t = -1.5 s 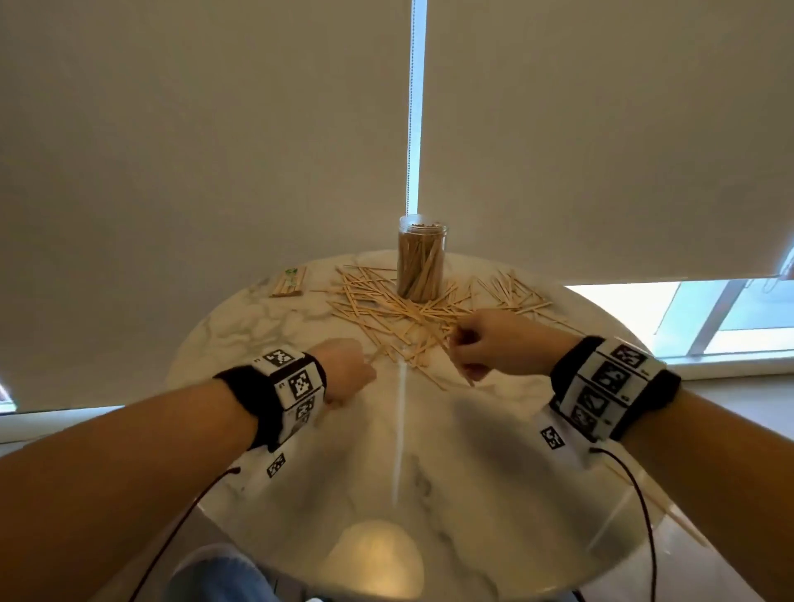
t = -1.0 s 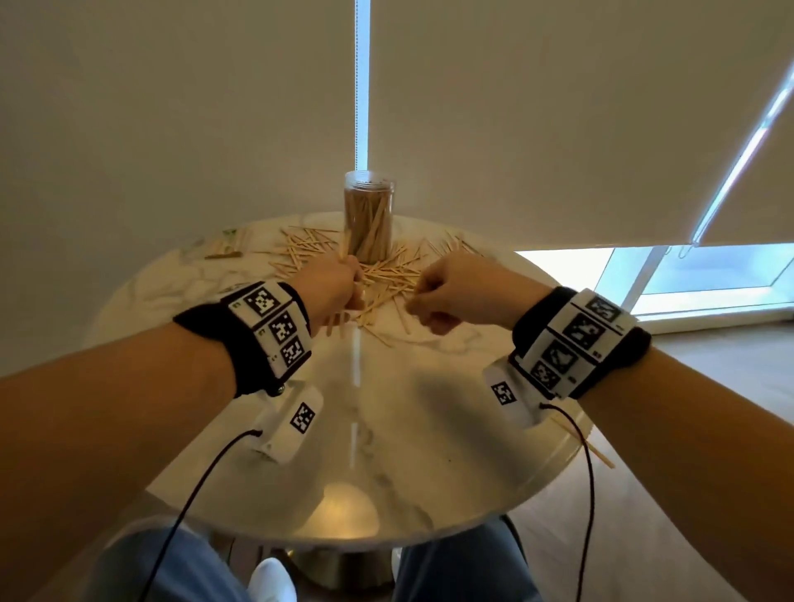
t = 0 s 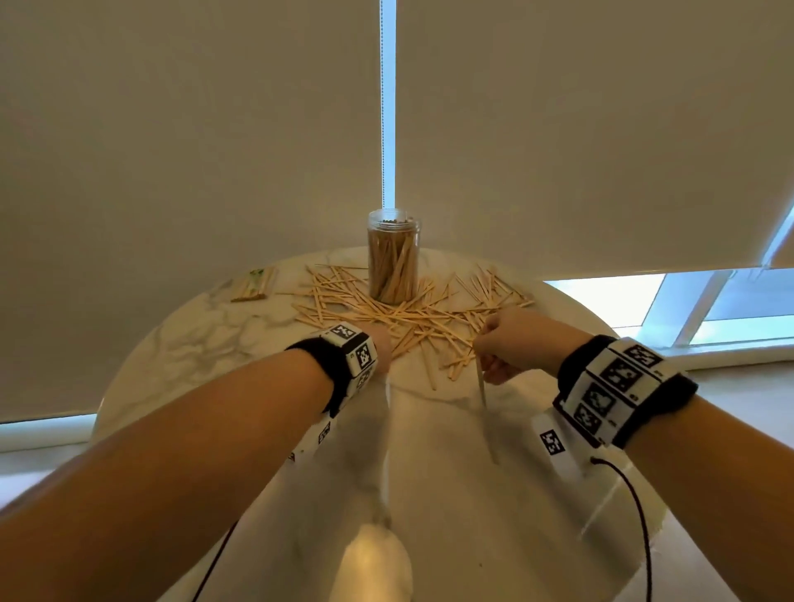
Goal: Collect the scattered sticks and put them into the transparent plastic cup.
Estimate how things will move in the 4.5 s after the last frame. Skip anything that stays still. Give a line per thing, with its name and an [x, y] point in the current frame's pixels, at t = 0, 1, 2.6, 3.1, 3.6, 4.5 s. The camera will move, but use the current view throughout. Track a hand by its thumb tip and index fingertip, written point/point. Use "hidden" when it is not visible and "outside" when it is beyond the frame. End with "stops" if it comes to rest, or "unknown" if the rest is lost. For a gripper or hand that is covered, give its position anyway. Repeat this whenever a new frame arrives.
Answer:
bundle of wooden sticks: hidden [390, 314] [376, 337] [347, 327] [364, 334] [340, 307]
left hand: [391, 359]/[377, 357] [374, 335]/[381, 350] [373, 359]/[357, 363] [356, 336]/[361, 346] [388, 322]/[370, 353] [353, 280]/[355, 302]
right hand: [481, 349]/[479, 359] [412, 317]/[407, 316] [412, 336]/[447, 333] [426, 343]/[435, 341] [428, 351]/[426, 378] [369, 295]/[367, 250]

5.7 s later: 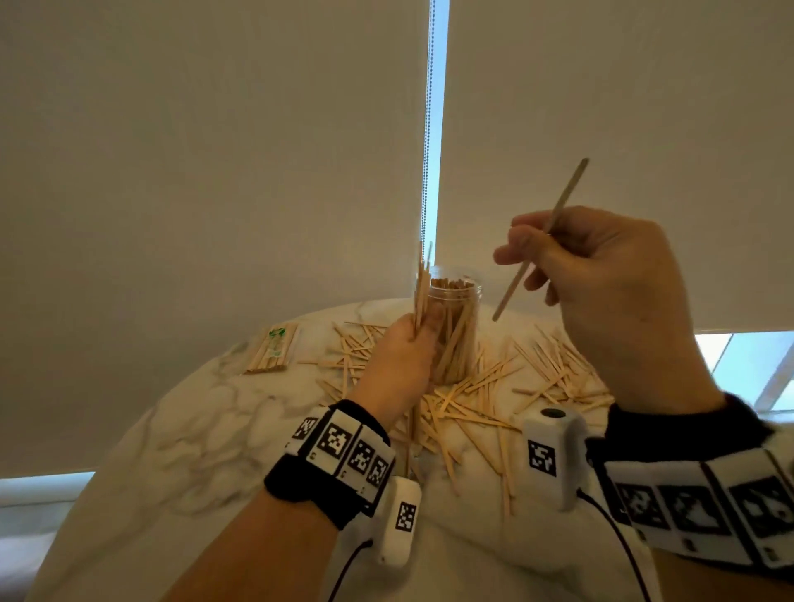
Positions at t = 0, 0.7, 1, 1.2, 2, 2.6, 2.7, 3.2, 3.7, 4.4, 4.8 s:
bundle of wooden sticks: [421, 329] [373, 315] [371, 310] [356, 318] [464, 341] [461, 352] [455, 355] [470, 322] [451, 334] [506, 285] [455, 288]
left hand: [443, 301]/[444, 337] [360, 277]/[381, 297] [361, 267]/[379, 280] [341, 263]/[359, 284] [484, 357]/[476, 375] [490, 407]/[467, 310] [486, 406]/[462, 299] [373, 241]/[400, 262] [426, 272]/[454, 305] [433, 324]/[400, 296] [476, 310]/[421, 266]
right hand: [525, 224]/[508, 228] [393, 389]/[422, 381] [403, 371]/[404, 386] [400, 435]/[400, 410] [552, 232]/[534, 221] [456, 336]/[465, 361] [447, 340]/[462, 372] [511, 294]/[533, 343] [478, 300]/[487, 351] [522, 275]/[511, 284] [447, 275]/[464, 265]

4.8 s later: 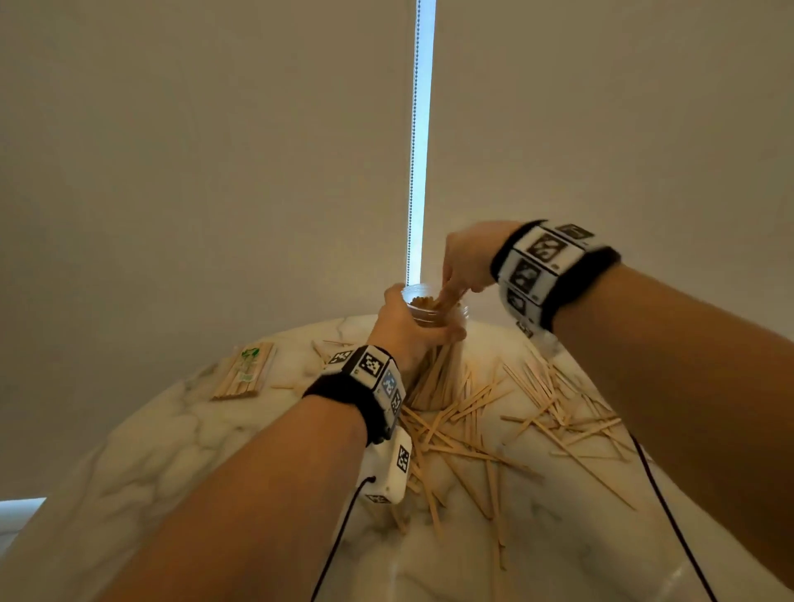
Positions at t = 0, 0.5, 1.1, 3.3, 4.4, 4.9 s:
bundle of wooden sticks: hidden hidden hidden hidden [324, 455] [317, 488]
small bunch of wooden sticks: hidden hidden hidden [497, 498] [483, 541] hidden
left hand: [462, 334]/[404, 285] [462, 336]/[403, 287] [465, 337]/[405, 287] [343, 453]/[333, 444] [354, 449]/[338, 459] [332, 448]/[356, 486]
right hand: [431, 297]/[449, 285] [419, 294]/[423, 293] [420, 299]/[425, 305] [508, 505]/[506, 485] [499, 562]/[506, 576] [354, 579]/[360, 585]

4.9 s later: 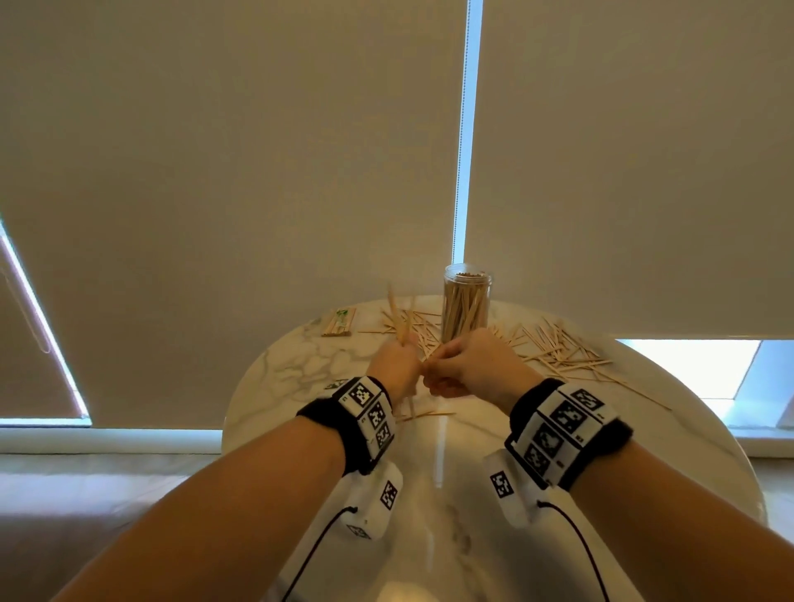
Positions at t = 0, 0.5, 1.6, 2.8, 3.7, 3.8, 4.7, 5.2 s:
bundle of wooden sticks: [404, 341] [342, 347] [408, 407] [408, 315] [413, 293] [416, 290] [443, 314] [451, 327]
left hand: [410, 329]/[421, 355] [349, 329]/[355, 348] [408, 441]/[392, 439] [405, 303]/[423, 309] [429, 296]/[438, 296] [434, 295]/[444, 294] [427, 273]/[446, 286] [459, 304]/[445, 320]
right hand: [424, 367]/[426, 375] [402, 427]/[395, 415] [454, 467]/[468, 467] [415, 317]/[410, 327] [423, 319]/[418, 331] [428, 309]/[424, 327] [443, 325]/[453, 337] [447, 337]/[454, 338]

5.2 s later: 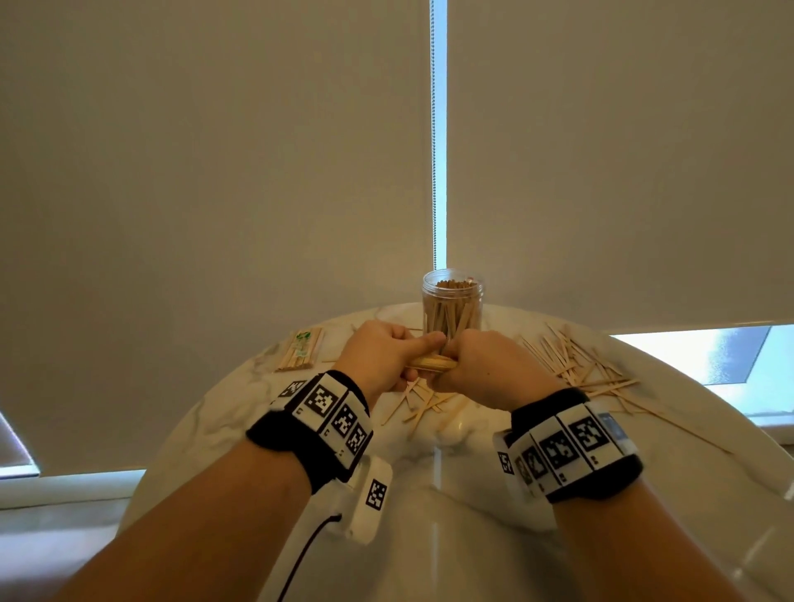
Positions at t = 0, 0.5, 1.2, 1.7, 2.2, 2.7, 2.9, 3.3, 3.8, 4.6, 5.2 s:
bundle of wooden sticks: [432, 364] [419, 345] [450, 278] [442, 285] [451, 285] hidden hidden hidden hidden hidden hidden
small bunch of wooden sticks: hidden hidden hidden hidden hidden hidden hidden [479, 378] [479, 378] [487, 384] [501, 393]
left hand: [441, 334]/[424, 355] [424, 303]/[413, 327] [477, 301]/[415, 265] [474, 309]/[431, 272] [474, 309]/[431, 273] [474, 310]/[429, 273] [472, 309]/[428, 272] [473, 312]/[430, 272] [476, 311]/[427, 273] [352, 386]/[338, 387] [407, 364]/[392, 347]
right hand: [428, 379]/[437, 377] [422, 326]/[439, 367] [440, 266]/[463, 264] [432, 269]/[454, 261] [442, 274]/[448, 274] [431, 276]/[445, 286] [432, 281]/[432, 286] [445, 286]/[439, 289] [434, 265]/[439, 275] [479, 353]/[501, 362] [490, 366]/[502, 364]

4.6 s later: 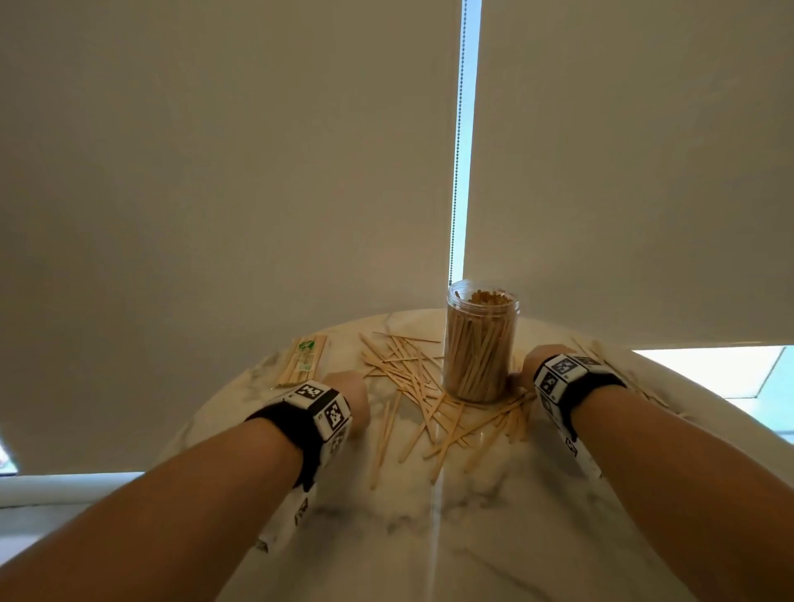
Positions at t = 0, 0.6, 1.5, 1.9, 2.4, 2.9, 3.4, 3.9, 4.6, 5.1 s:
bundle of wooden sticks: hidden [427, 422] [407, 492] [437, 465] [412, 446] [432, 435] [420, 436] [470, 452] [466, 437] [387, 400]
small bunch of wooden sticks: [517, 412] [531, 421] [527, 467] [543, 477] hidden hidden hidden hidden hidden hidden
left hand: [365, 410]/[348, 410] [425, 383]/[407, 362] [463, 507]/[396, 481] [450, 497]/[431, 476] [406, 483]/[403, 484] [447, 409]/[453, 433] [436, 408]/[445, 427] [517, 415]/[503, 460] [506, 414]/[495, 459] [396, 335]/[407, 379]
right hand: [508, 374]/[534, 387] [518, 389]/[531, 387] [516, 452]/[529, 446] [537, 480]/[543, 471] unknown

